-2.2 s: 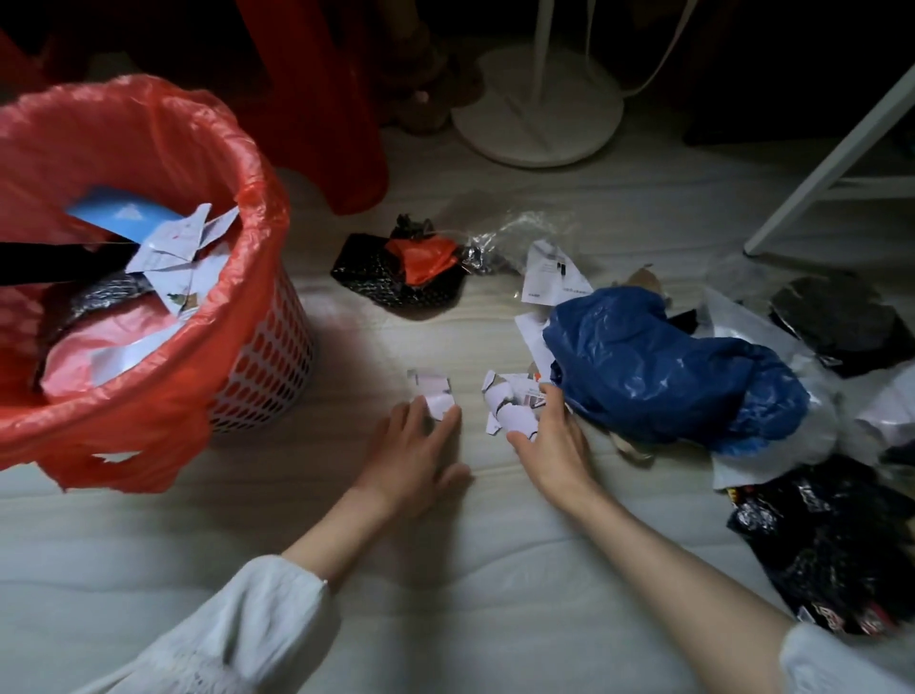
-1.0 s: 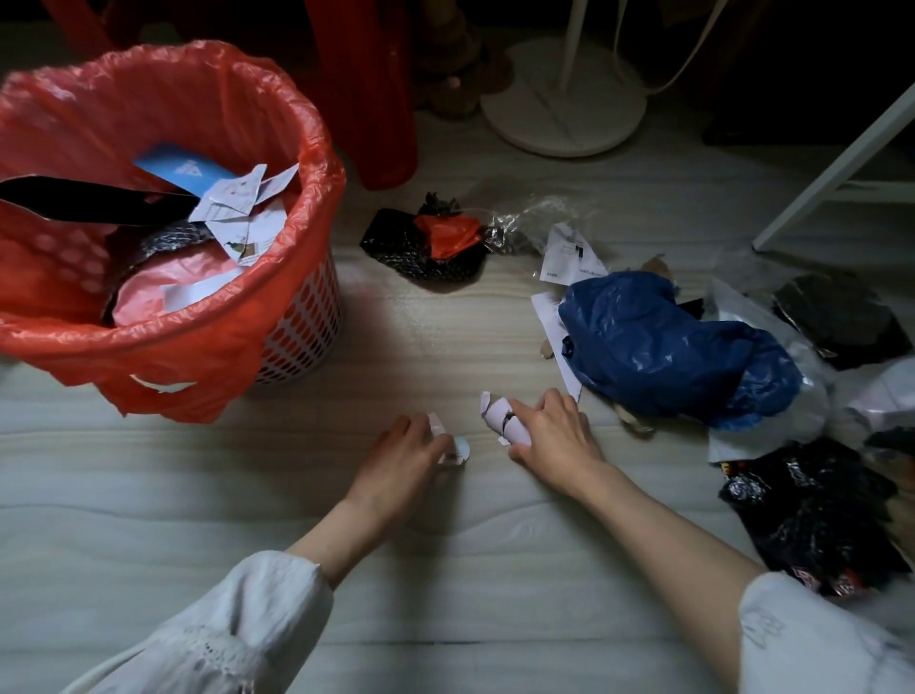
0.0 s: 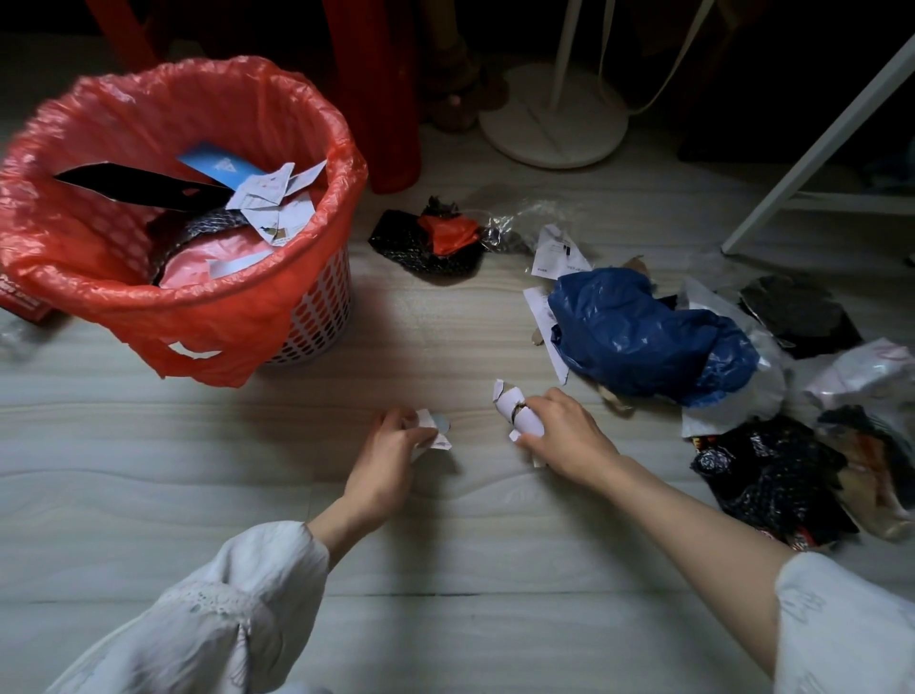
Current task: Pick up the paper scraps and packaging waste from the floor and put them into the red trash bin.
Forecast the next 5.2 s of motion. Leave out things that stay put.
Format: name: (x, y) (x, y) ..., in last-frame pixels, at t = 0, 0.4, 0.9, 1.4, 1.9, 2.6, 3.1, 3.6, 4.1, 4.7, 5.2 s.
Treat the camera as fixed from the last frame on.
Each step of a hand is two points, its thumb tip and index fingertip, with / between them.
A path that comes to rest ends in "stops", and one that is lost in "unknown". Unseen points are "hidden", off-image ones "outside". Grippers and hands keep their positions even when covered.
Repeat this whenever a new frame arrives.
small white and pale blue paper scraps: (430, 432) (428, 308) (158, 204) (189, 254) (189, 254) (189, 254) (189, 254) (189, 254) (189, 254) (189, 254) hidden
bunch of torn white wrapper scraps: (518, 412) (507, 312) (261, 189) (256, 216) stops
black and orange bubble mailer: (429, 242) (429, 242) (429, 242) (429, 242) (429, 242) (406, 310) (396, 375) (399, 388) (461, 204) (238, 78) (200, 229)
left hand: (418, 443)/(441, 431) (389, 335)/(410, 290) (74, 138)/(39, 101) (400, 267)/(425, 236) (451, 294)/(453, 247) (418, 355)/(435, 328) (412, 426)/(441, 416) (391, 443)/(396, 448) (440, 233)/(451, 229) (116, 38)/(100, 28) (274, 244)/(275, 211)
right hand: (516, 429)/(524, 414) (481, 309)/(498, 302) (214, 67)/(223, 116) (465, 253)/(449, 269) (485, 373)/(487, 322) (496, 373)/(490, 325) (469, 378)/(470, 329) (483, 395)/(476, 392) (512, 218)/(496, 195) (324, 158)/(318, 117) (296, 220)/(285, 182)

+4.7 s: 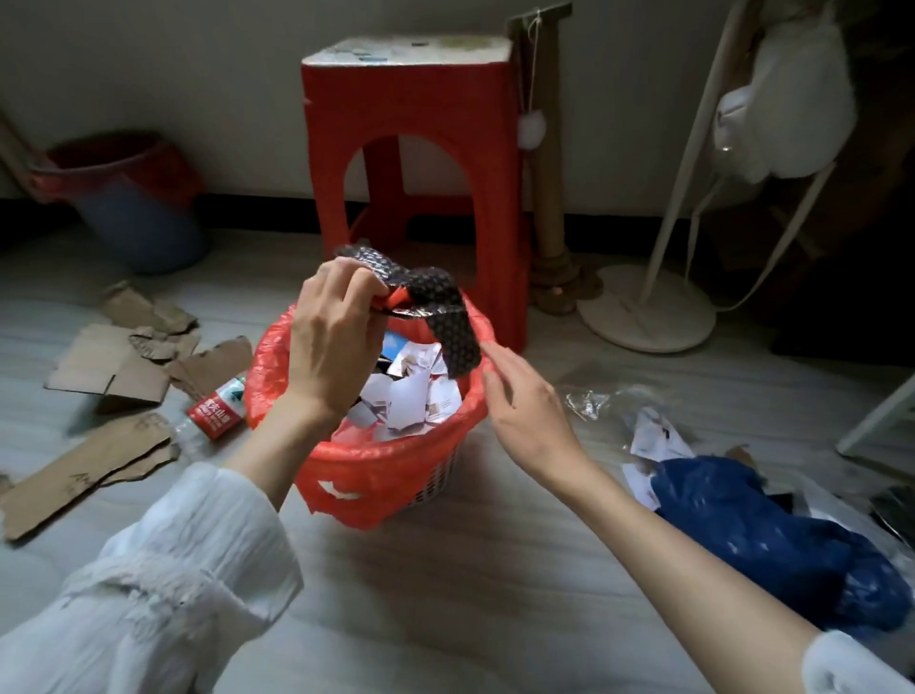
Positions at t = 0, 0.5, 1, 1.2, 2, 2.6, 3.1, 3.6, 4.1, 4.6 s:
black and orange bubble mailer: (417, 296) (349, 383) (342, 370) (333, 371) (333, 371) (333, 371) hidden hidden hidden hidden
blue plastic bag: (772, 541) (772, 541) (772, 541) (772, 541) (752, 521) (647, 378) (371, 352) (377, 379) (381, 386) (392, 378)
left hand: (377, 297)/(373, 295) (414, 410)/(416, 381) (417, 402)/(432, 387) (440, 364)/(459, 350) (582, 559)/(601, 516) (577, 398)/(586, 355) (324, 392)/(375, 342) (411, 423)/(413, 395) (405, 430)/(407, 403) (388, 418)/(437, 347)
right hand: (485, 368)/(481, 337) (449, 404)/(442, 372) (448, 408)/(443, 371) (497, 407)/(493, 365) (747, 553)/(737, 520) (660, 396)/(666, 346) (425, 380)/(422, 330) (462, 403)/(451, 366) (463, 399)/(452, 359) (461, 402)/(459, 370)

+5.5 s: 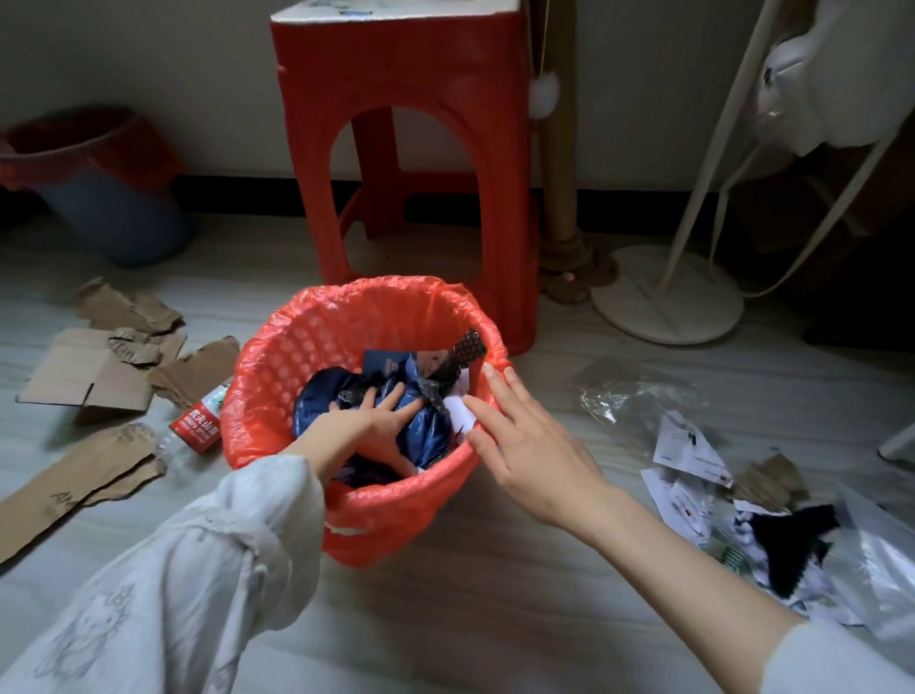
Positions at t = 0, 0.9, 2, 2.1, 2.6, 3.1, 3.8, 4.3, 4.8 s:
blue plastic bag: (369, 415) (376, 389) stops
clear plastic bag: (632, 398) (632, 398) (616, 527) (617, 558) (632, 680) (634, 666) (679, 683) (657, 637) (693, 596)
triangular white printed paper pieces: (685, 475) (716, 495) (737, 647) (753, 681) outside outside stops
left hand: (421, 472)/(422, 394) (605, 548)/(611, 488) (534, 546)/(532, 531) (529, 560)/(526, 546) (594, 655)/(590, 614) (571, 605)/(589, 581) (662, 621)/(647, 598) (675, 597)/(677, 599) (689, 591)/(665, 512)
right hand: (469, 425)/(459, 387) (734, 525)/(731, 470) (676, 680)/(655, 609) outside/(658, 641) outside (738, 645)/(750, 587) (724, 631)/(721, 609) (732, 631)/(762, 548) (720, 639)/(729, 665)

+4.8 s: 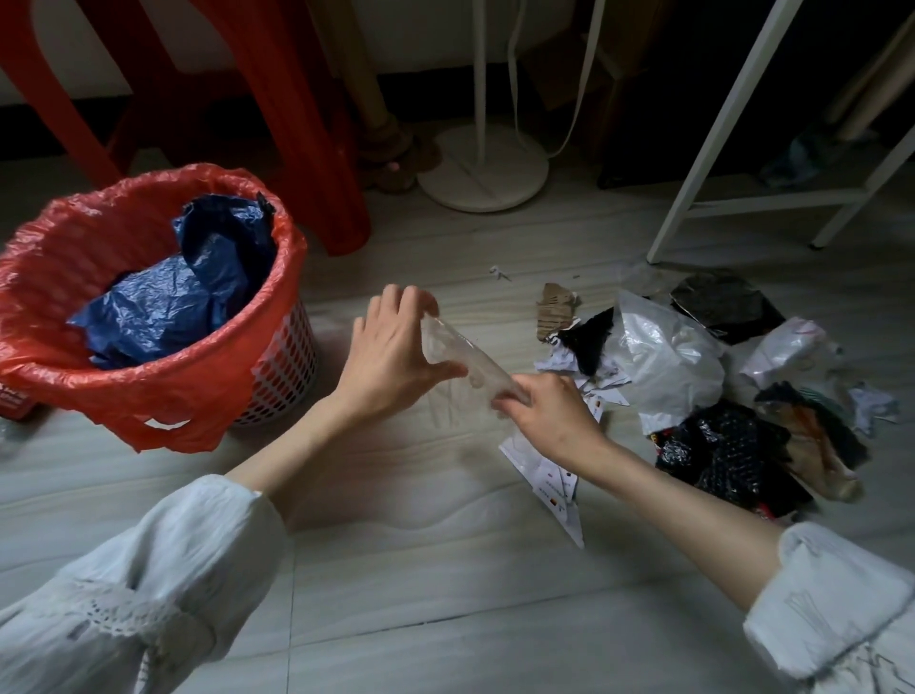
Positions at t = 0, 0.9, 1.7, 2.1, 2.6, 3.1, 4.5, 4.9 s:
blue plastic bag: (183, 286) (183, 286) (183, 286) (180, 312) (209, 295) (196, 306) (182, 283) (182, 283)
clear plastic bag: (465, 369) (475, 362) (293, 233) (134, 274) (182, 349) (199, 353) (200, 316) (200, 316)
left hand: (462, 367)/(438, 315) (452, 341)/(468, 343) (283, 221)/(265, 163) (55, 315)/(77, 294) (62, 329)/(98, 319) (59, 331)/(100, 324) (291, 296)/(311, 257) (530, 449)/(544, 406)
right hand: (493, 396)/(502, 412) (450, 391)/(492, 322) (309, 227)/(313, 210) (137, 234)/(116, 240) (190, 333)/(187, 338) (209, 315)/(203, 317) (380, 281)/(360, 274) (602, 426)/(590, 409)

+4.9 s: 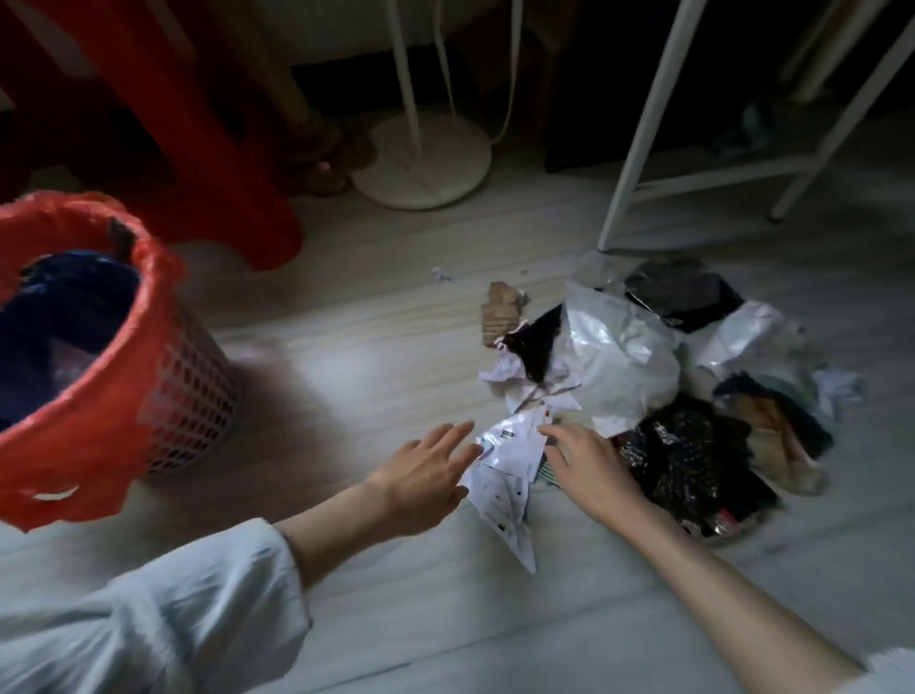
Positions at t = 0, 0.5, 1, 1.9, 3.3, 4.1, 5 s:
triangular white printed paper pieces: (506, 472) (493, 488) (484, 487) (487, 459) outside stops
green and white striped strip: (548, 468) (546, 454) (530, 449) (527, 443) hidden hidden hidden
black foil scrap with crumpled white paper: (529, 355) (529, 355) (529, 355) (529, 355) (529, 355) (527, 352) (424, 295)
left hand: (470, 479)/(486, 428) (465, 531)/(476, 458) (443, 521)/(451, 477) (436, 444)/(443, 430) outside (474, 478)/(474, 472) (302, 323)/(304, 305)
right hand: (549, 444)/(538, 425) (528, 490)/(547, 454) (526, 469)/(536, 462) (526, 451)/(535, 452) (197, 316)/(191, 306) (510, 394)/(526, 340) (458, 322)/(420, 289)

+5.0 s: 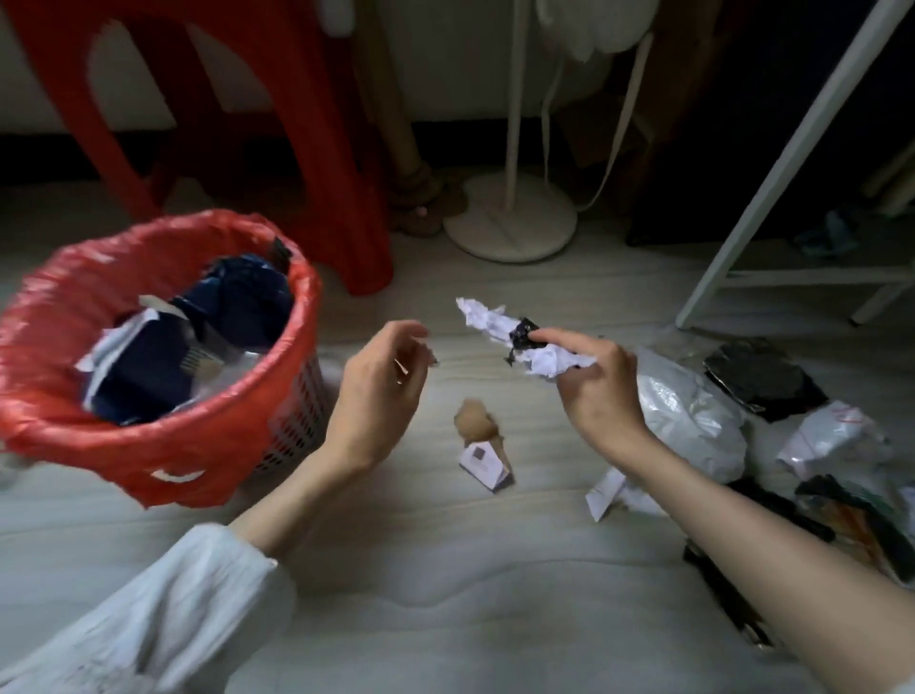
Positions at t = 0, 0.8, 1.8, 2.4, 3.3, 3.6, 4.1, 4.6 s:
black foil scrap with crumpled white paper: (523, 339) (192, 313) hidden (190, 313) stops
small brown cardboard scrap: (476, 425) (476, 425) (488, 456) (474, 494) (450, 520) (452, 508) (332, 282) hidden
folded white paper scrap: (606, 494) (606, 494) (607, 468) (574, 510) (554, 539) (545, 526) (380, 286) (171, 274)
left hand: (421, 351)/(426, 335) (38, 327)/(69, 284) (483, 473)/(494, 442) (459, 492)/(486, 470) (437, 521)/(465, 503) (442, 507)/(470, 484) (294, 293)/(294, 241) (104, 312)/(61, 235)
right hand: (565, 371)/(532, 334) (216, 349)/(134, 289) (579, 485)/(599, 448) (603, 536)/(591, 516) (578, 558)/(564, 531) (570, 560)/(569, 552) (390, 302)/(390, 294) (183, 285)/(181, 239)

